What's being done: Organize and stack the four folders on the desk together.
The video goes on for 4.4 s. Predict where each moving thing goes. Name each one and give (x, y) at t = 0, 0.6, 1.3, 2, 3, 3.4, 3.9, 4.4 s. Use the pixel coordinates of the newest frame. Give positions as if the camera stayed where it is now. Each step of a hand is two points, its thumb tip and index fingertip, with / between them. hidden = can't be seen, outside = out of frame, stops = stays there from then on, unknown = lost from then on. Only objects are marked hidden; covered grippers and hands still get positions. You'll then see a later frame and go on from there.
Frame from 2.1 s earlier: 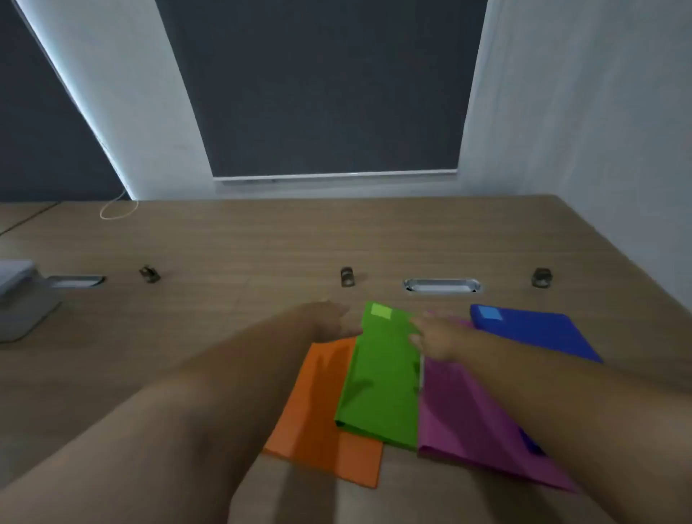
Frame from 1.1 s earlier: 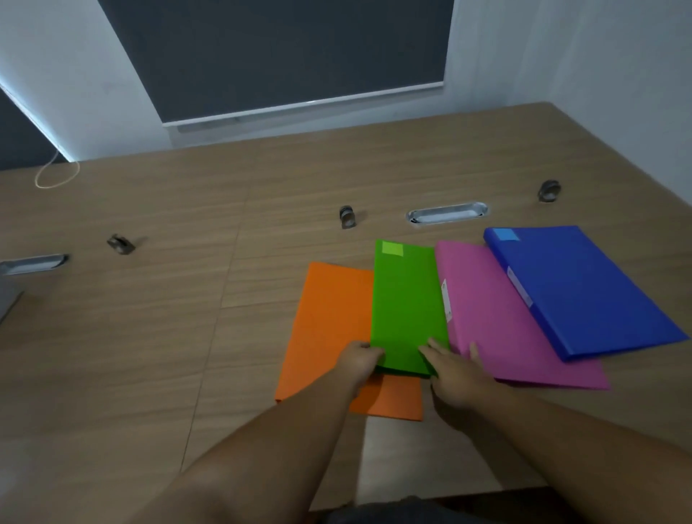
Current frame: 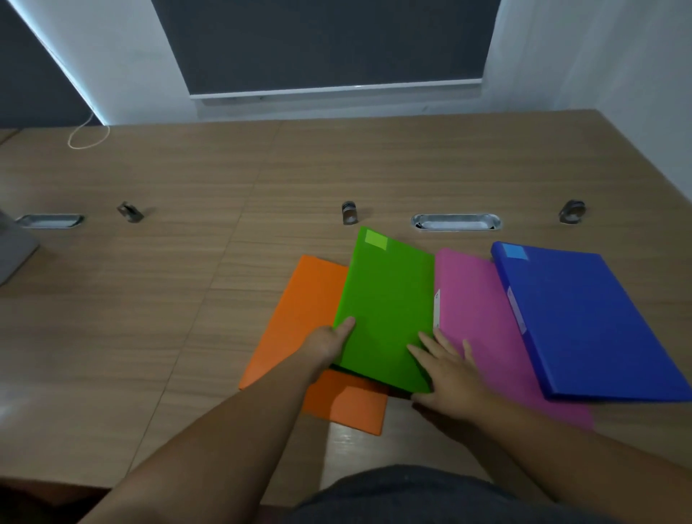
green folder: (389, 310) (338, 336) (342, 317) (342, 317) (342, 317) (342, 317) (342, 317) (252, 413)
pink folder: (481, 324) (481, 324) (488, 343) (476, 343) (541, 416) (389, 419) (324, 422) (324, 436)
blue folder: (584, 322) (584, 322) (584, 322) (580, 324) (500, 312) (360, 320) (307, 331) (302, 336)
left hand: (350, 316)/(337, 335) (289, 354)/(267, 342) (444, 337)/(446, 345) (464, 296)/(446, 319) (427, 289)/(435, 296) (321, 287)/(328, 298) (270, 272)/(301, 310) (270, 283)/(295, 319)
right hand: (408, 395)/(408, 338) (367, 378)/(387, 359) (612, 350)/(620, 343) (568, 356)/(617, 331) (524, 313)/(525, 315) (409, 327)/(407, 328) (392, 342)/(386, 343) (372, 352)/(375, 350)

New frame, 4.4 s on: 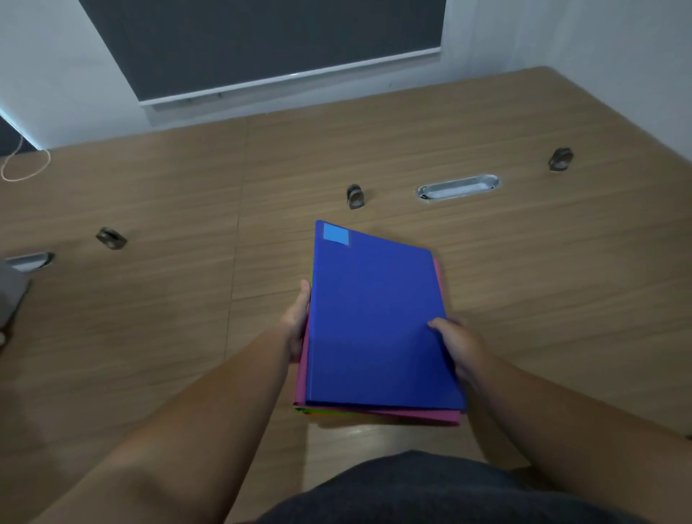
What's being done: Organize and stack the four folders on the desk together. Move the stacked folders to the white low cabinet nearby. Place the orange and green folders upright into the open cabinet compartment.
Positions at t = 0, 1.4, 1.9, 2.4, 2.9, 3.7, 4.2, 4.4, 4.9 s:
orange folder: hidden (597, 405) outside hidden hidden hidden hidden hidden hidden
green folder: (330, 412) (679, 437) hidden hidden hidden hidden hidden hidden hidden
pink folder: (411, 414) outside hidden hidden hidden hidden hidden hidden hidden
blue folder: (378, 319) outside hidden hidden hidden hidden hidden hidden hidden
left hand: (312, 278)/(346, 308) outside unknown
right hand: (427, 325)/(426, 322) outside unknown

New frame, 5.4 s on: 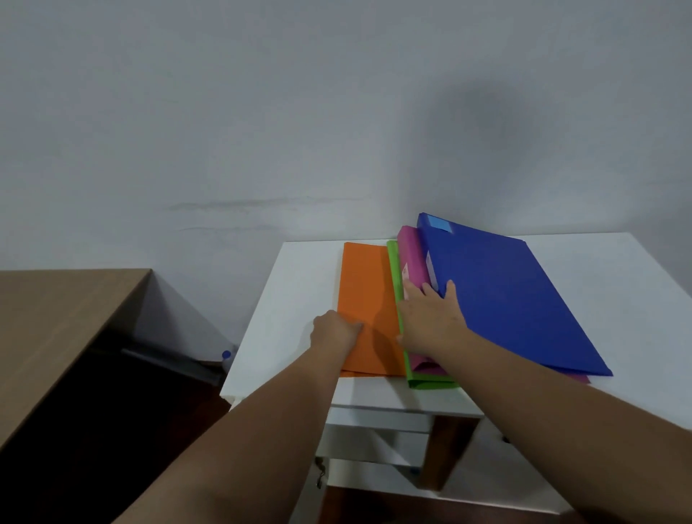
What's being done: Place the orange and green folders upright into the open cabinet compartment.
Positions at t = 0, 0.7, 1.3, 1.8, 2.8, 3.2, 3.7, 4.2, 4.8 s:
orange folder: (370, 306) (370, 312) (334, 305) (299, 313) (296, 152) (286, 178) (268, 187) (260, 277) (313, 456)
green folder: (399, 297) (397, 297) (394, 304) (336, 305) (301, 249) (299, 257) (284, 297) outside outside
pink folder: (414, 270) (429, 270) (407, 313) stops
left hand: (359, 320)/(336, 321) (365, 305)/(367, 323) (304, 291)/(300, 307) (292, 284)/(341, 320) (282, 317)/(263, 277) (290, 319)/(258, 285) (276, 345)/(241, 314) (243, 467)/(215, 399) outside
right hand: (397, 334)/(399, 305) (388, 320)/(411, 316) (432, 373)/(386, 323) (345, 368)/(320, 337) (385, 245)/(377, 237) (384, 260)/(373, 257) (381, 278)/(377, 277) (398, 404)/(395, 390) outside/(408, 505)

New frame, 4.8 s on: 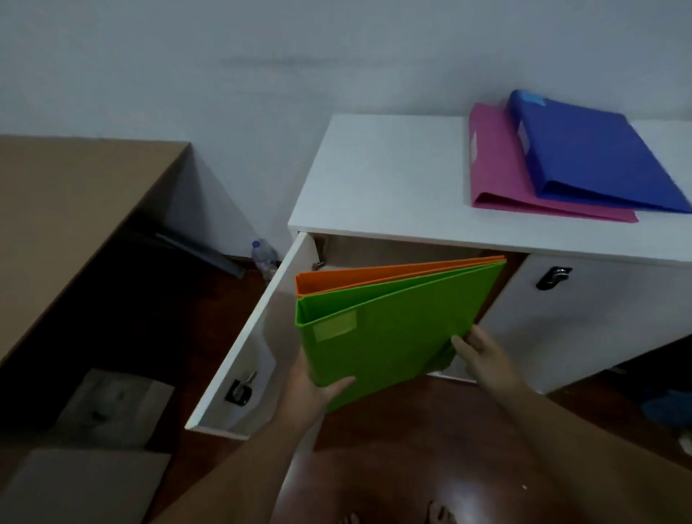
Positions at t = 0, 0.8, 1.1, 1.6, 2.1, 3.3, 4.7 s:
orange folder: (373, 276) (363, 319) (358, 299) (341, 289) (344, 298) (338, 285) (339, 301)
green folder: (395, 330) (378, 346) (375, 320) (365, 314) (368, 290) (352, 282) (360, 303)
left hand: (355, 377)/(332, 344) (359, 377)/(339, 361) (359, 358)/(339, 340) (357, 350)/(336, 335) (378, 316)/(348, 314) (350, 308)/(331, 295) (355, 323)/(360, 319)
right hand: (454, 336)/(450, 322) (415, 346)/(411, 341) (410, 318)/(411, 304) (400, 308)/(399, 302) (379, 319)/(380, 302) (357, 327)/(360, 294) (381, 303)/(369, 310)

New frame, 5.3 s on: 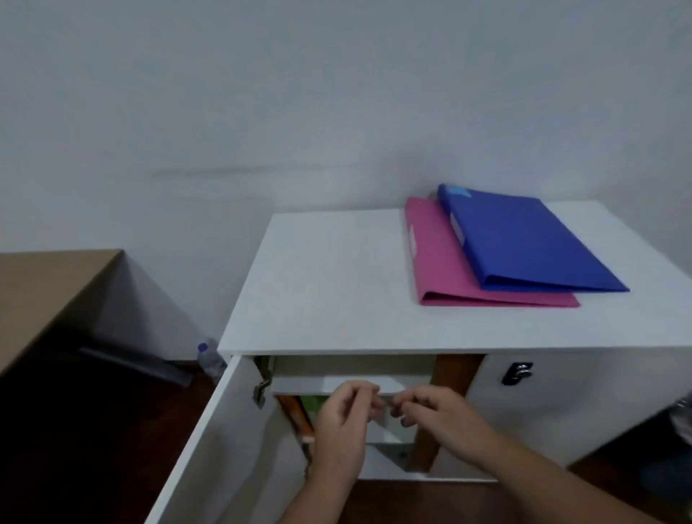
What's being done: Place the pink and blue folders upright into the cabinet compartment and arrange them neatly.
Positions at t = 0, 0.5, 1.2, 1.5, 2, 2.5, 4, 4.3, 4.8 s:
pink folder: (441, 257) (441, 257) (447, 288) (434, 218) (515, 109) hidden (358, 417) (356, 440) (345, 409)
blue folder: (521, 240) (521, 240) (506, 246) (513, 235) (538, 205) (507, 222) outside outside (363, 478)
left hand: (363, 390)/(380, 398) (442, 238)/(430, 250) (490, 234)/(469, 262) (497, 245)/(472, 256) (524, 210)/(472, 190) (476, 228)/(437, 222) outside outside/(319, 519) (331, 502)/(320, 474)
right hand: (403, 409)/(392, 414) (572, 257)/(553, 255) (538, 265)/(548, 249) (570, 238)/(568, 241) (602, 220)/(594, 195) (585, 211)/(577, 205) outside outside (403, 477)/(400, 467)

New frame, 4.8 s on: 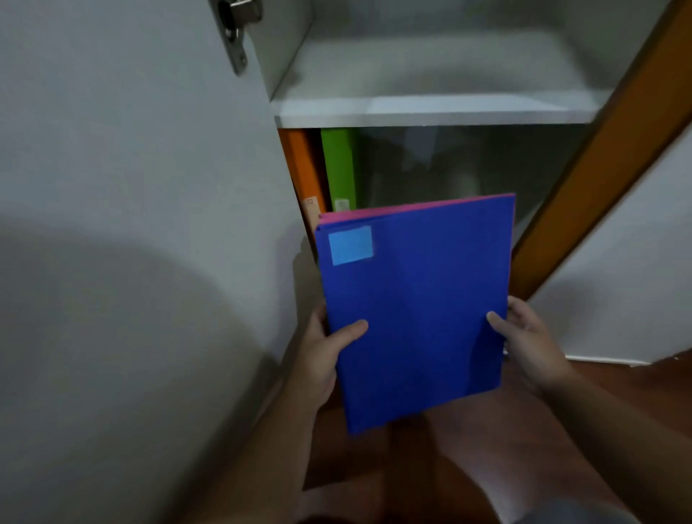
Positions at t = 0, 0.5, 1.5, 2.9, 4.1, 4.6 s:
orange folder: (305, 184) (305, 184) (305, 184) (305, 184) (310, 201) (309, 198)
green folder: (341, 173) (341, 173) (341, 173) (335, 181) (336, 200) (336, 200)
pink folder: (395, 208) (357, 151) (364, 186) (364, 196) stops
blue folder: (419, 308) (417, 250) (397, 214) (390, 196) stops
left hand: (369, 327)/(351, 297) (376, 271)/(347, 245) (427, 255)/(367, 212) (353, 204)/(346, 188) (334, 307)/(341, 265) (331, 248)/(309, 231)
right hand: (490, 309)/(485, 295) (483, 240)/(480, 224) (419, 255)/(414, 215) (401, 247)/(403, 209) (386, 232)/(388, 192) (396, 235)/(402, 188)

